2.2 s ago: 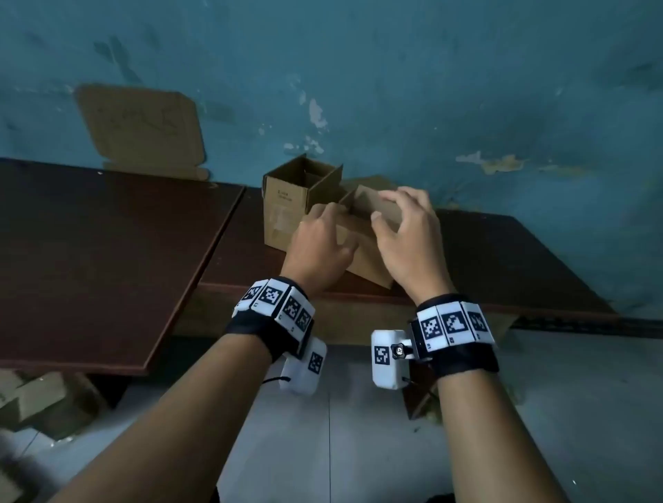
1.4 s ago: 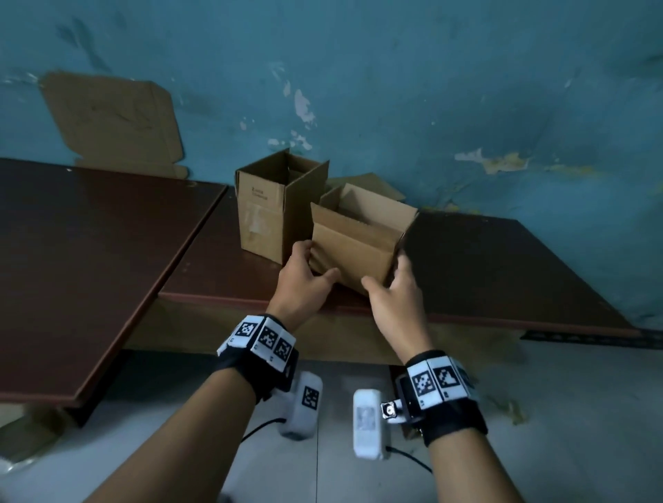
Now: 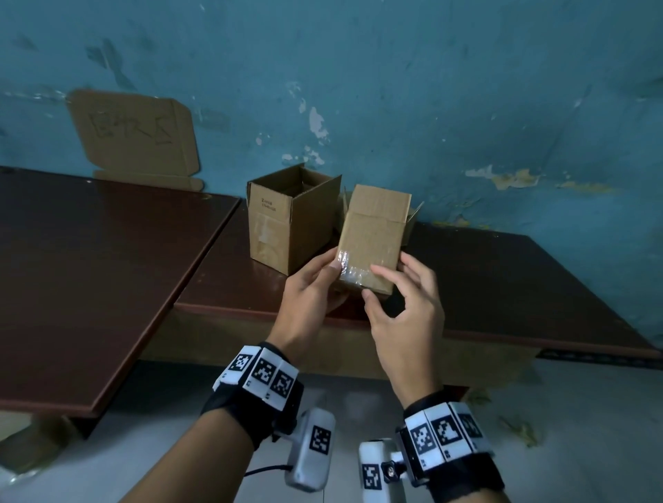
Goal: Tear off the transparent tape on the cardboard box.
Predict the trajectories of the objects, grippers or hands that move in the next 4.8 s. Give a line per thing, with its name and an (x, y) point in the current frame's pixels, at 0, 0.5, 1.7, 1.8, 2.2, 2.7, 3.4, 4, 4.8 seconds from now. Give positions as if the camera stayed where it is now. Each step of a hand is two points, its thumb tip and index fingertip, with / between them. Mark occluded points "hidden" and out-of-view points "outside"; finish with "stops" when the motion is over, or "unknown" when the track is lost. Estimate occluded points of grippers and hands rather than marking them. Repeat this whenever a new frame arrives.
strip of transparent tape: (352, 274) (354, 275) (364, 280) (365, 280) (369, 280) (375, 287) (369, 292) stops
left hand: (333, 264)/(343, 250) (333, 268)/(343, 250) (349, 270)/(344, 249) (350, 270)/(345, 249) (356, 273)/(345, 247) (373, 276)/(346, 246) (366, 274)/(348, 247) (355, 282)/(347, 246) (359, 285)/(351, 246)
right hand: (367, 295)/(375, 268) (370, 292)/(382, 274) (382, 285)/(385, 285) (383, 284)/(385, 283) (384, 287)/(383, 287) (382, 288)/(381, 291) (372, 294)/(375, 295) (368, 297)/(374, 302) (374, 294)/(375, 295)

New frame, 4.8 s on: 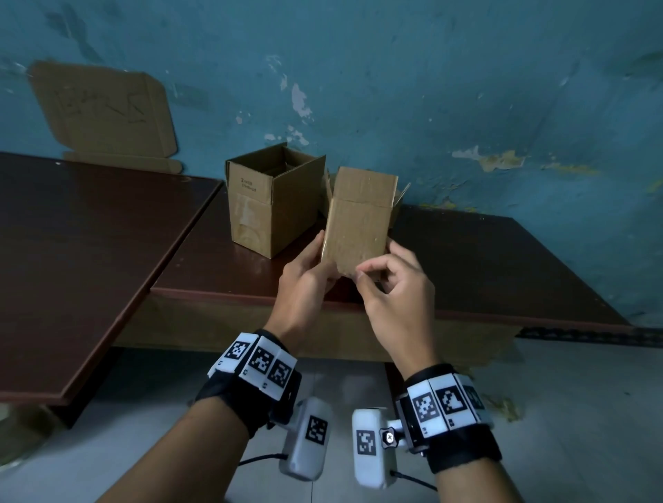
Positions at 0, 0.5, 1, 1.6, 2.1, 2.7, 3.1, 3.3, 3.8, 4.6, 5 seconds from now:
small brown cardboard box: (358, 222) (371, 212) (381, 211) (387, 213) (375, 218) (371, 215) (389, 217) (393, 216) (393, 226) stops
left hand: (341, 265)/(333, 226) (350, 264)/(325, 264) (339, 255)/(333, 262) (339, 250)/(329, 247) (340, 264)/(322, 257) (323, 254)/(316, 251) (348, 253)/(339, 250) (356, 257)/(342, 249) (340, 262)/(339, 267) (340, 258)/(335, 260) (346, 259)/(335, 267)
right hand: (356, 274)/(357, 274) (361, 269)/(361, 271) (372, 251)/(410, 233) (360, 252)/(410, 230) (349, 258)/(400, 228) (343, 256)/(391, 231) (363, 254)/(400, 237) (369, 257)/(402, 238) (381, 248)/(411, 245) (371, 248)/(399, 256) (362, 246)/(397, 254)

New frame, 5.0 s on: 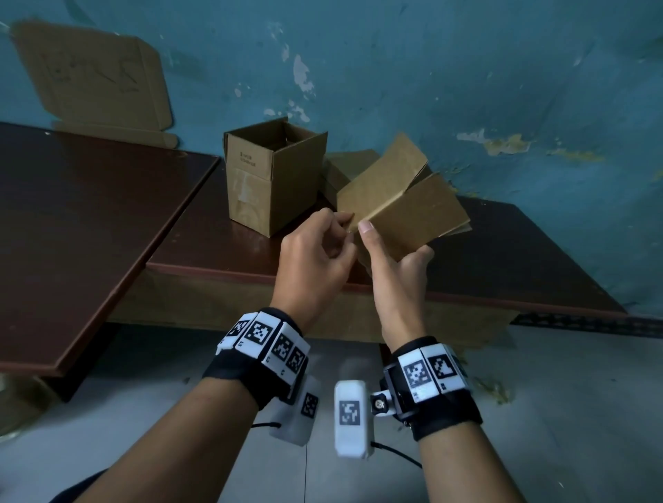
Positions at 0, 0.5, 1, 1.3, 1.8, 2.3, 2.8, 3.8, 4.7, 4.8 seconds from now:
small brown cardboard box: (400, 205) (409, 203) (415, 200) (413, 197) (416, 199) (424, 205) (414, 204) (399, 195) (360, 195) (354, 197)
strip of transparent tape: hidden hidden (360, 234) (360, 229) (352, 227) (344, 221) (341, 237) (327, 205) (351, 258) (347, 258)
left hand: (347, 237)/(336, 244) (347, 238)/(341, 247) (364, 244)/(357, 226) (359, 231)/(353, 235) (337, 230)/(346, 241) (323, 224)/(338, 224) (312, 221)/(314, 223) (356, 237)/(334, 218) (352, 229)/(322, 225) (350, 226)/(319, 224)
right hand: (365, 223)/(400, 233) (380, 213)/(401, 241) (386, 220)/(410, 243) (380, 225)/(410, 244) (394, 217)/(400, 236) (408, 219)/(397, 227) (409, 214)/(387, 223) (372, 231)/(388, 238) (360, 240)/(386, 233) (360, 242)/(383, 232)

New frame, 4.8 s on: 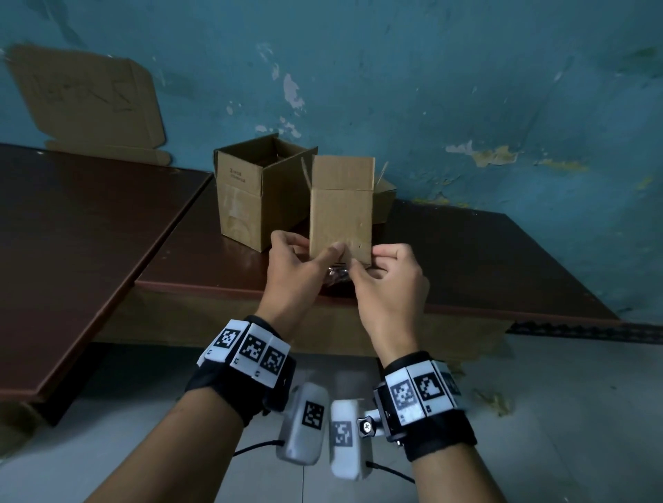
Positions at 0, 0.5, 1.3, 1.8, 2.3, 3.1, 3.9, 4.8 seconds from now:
small brown cardboard box: (343, 212) (343, 212) (350, 211) (355, 212) (351, 211) (342, 209) (310, 203) (316, 182)
strip of transparent tape: (338, 273) (343, 276) (351, 275) (352, 272) (363, 252) (365, 246) (347, 271) (390, 225)
left hand: (340, 241)/(309, 239) (345, 244)/(308, 228) (349, 249)/(316, 227) (345, 249)/(317, 234) (339, 243)/(312, 233) (338, 240)/(310, 232) (336, 218)/(295, 234) (326, 209)/(314, 214)
right hand: (350, 256)/(373, 246) (363, 258)/(376, 248) (370, 252)/(377, 257) (368, 255)/(372, 267) (368, 254)/(372, 261) (368, 245)/(379, 248) (360, 250)/(361, 269) (400, 236)/(396, 239)

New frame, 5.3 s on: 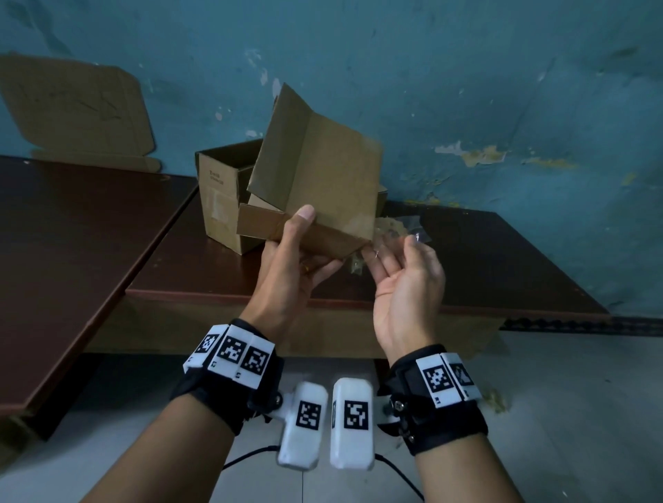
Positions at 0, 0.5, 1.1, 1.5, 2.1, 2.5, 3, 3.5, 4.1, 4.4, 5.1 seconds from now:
small brown cardboard box: (314, 181) (298, 181) (366, 221) (363, 225) (365, 219) (386, 231) (373, 222) (371, 226) (393, 232) (390, 234) (389, 240)
strip of transparent tape: (398, 230) (349, 239) (366, 228) (369, 235) (351, 237) (358, 241) (352, 231) (347, 231) (353, 239) (355, 237) (347, 244)
left hand: (311, 207)/(312, 217) (289, 195)/(300, 208) (339, 241)/(327, 227) (345, 251)/(344, 209) (341, 245)/(347, 219) (344, 247)/(340, 238) (350, 250)/(337, 229) (342, 238)/(334, 227) (349, 242)/(341, 235) (345, 235)/(334, 238) (338, 226)/(340, 228)
right hand: (408, 241)/(402, 236) (361, 238)/(350, 224) (375, 238)/(371, 236) (375, 242)/(392, 231) (355, 233)/(357, 231) (357, 239)/(367, 236) (362, 241)/(357, 236) (381, 238)/(394, 216) (408, 232)/(398, 269) (409, 231)/(385, 254) (407, 239)/(382, 266)

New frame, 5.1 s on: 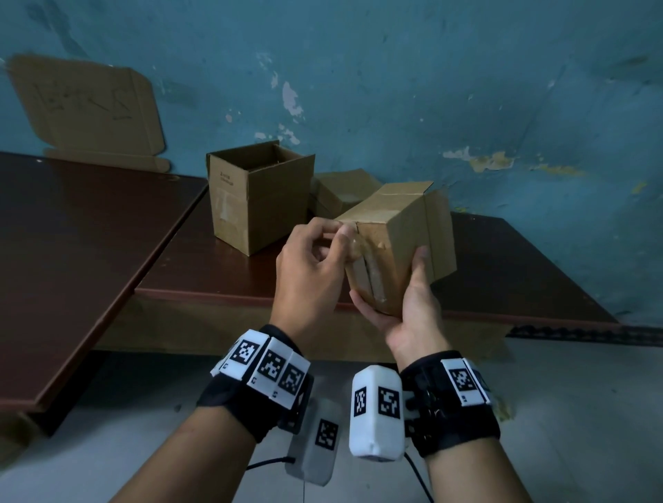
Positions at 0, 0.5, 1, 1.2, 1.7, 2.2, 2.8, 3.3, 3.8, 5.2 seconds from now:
small brown cardboard box: (398, 244) (395, 250) (392, 250) (388, 250) (388, 252) (386, 250) (385, 251) (387, 242) (381, 234) (379, 234)
strip of transparent tape: (356, 248) (366, 251) (360, 248) (358, 242) (368, 246) (365, 249) (372, 250) (361, 238) (359, 241) (377, 246)
left hand: (349, 229)/(349, 232) (358, 247)/(363, 240) (372, 260)/(358, 237) (361, 254)/(352, 231) (357, 249)/(362, 239) (361, 252)/(365, 243) (367, 267)/(367, 240) (361, 244)/(352, 234) (366, 251)/(354, 232) (358, 248)/(360, 238)
right hand: (416, 243)/(390, 270) (415, 243)/(387, 268) (414, 244)/(377, 263) (410, 244)/(373, 265) (410, 247)/(371, 267) (409, 245)/(371, 265) (409, 246)/(369, 262) (410, 239)/(380, 263) (403, 237)/(370, 259) (412, 242)/(370, 259)

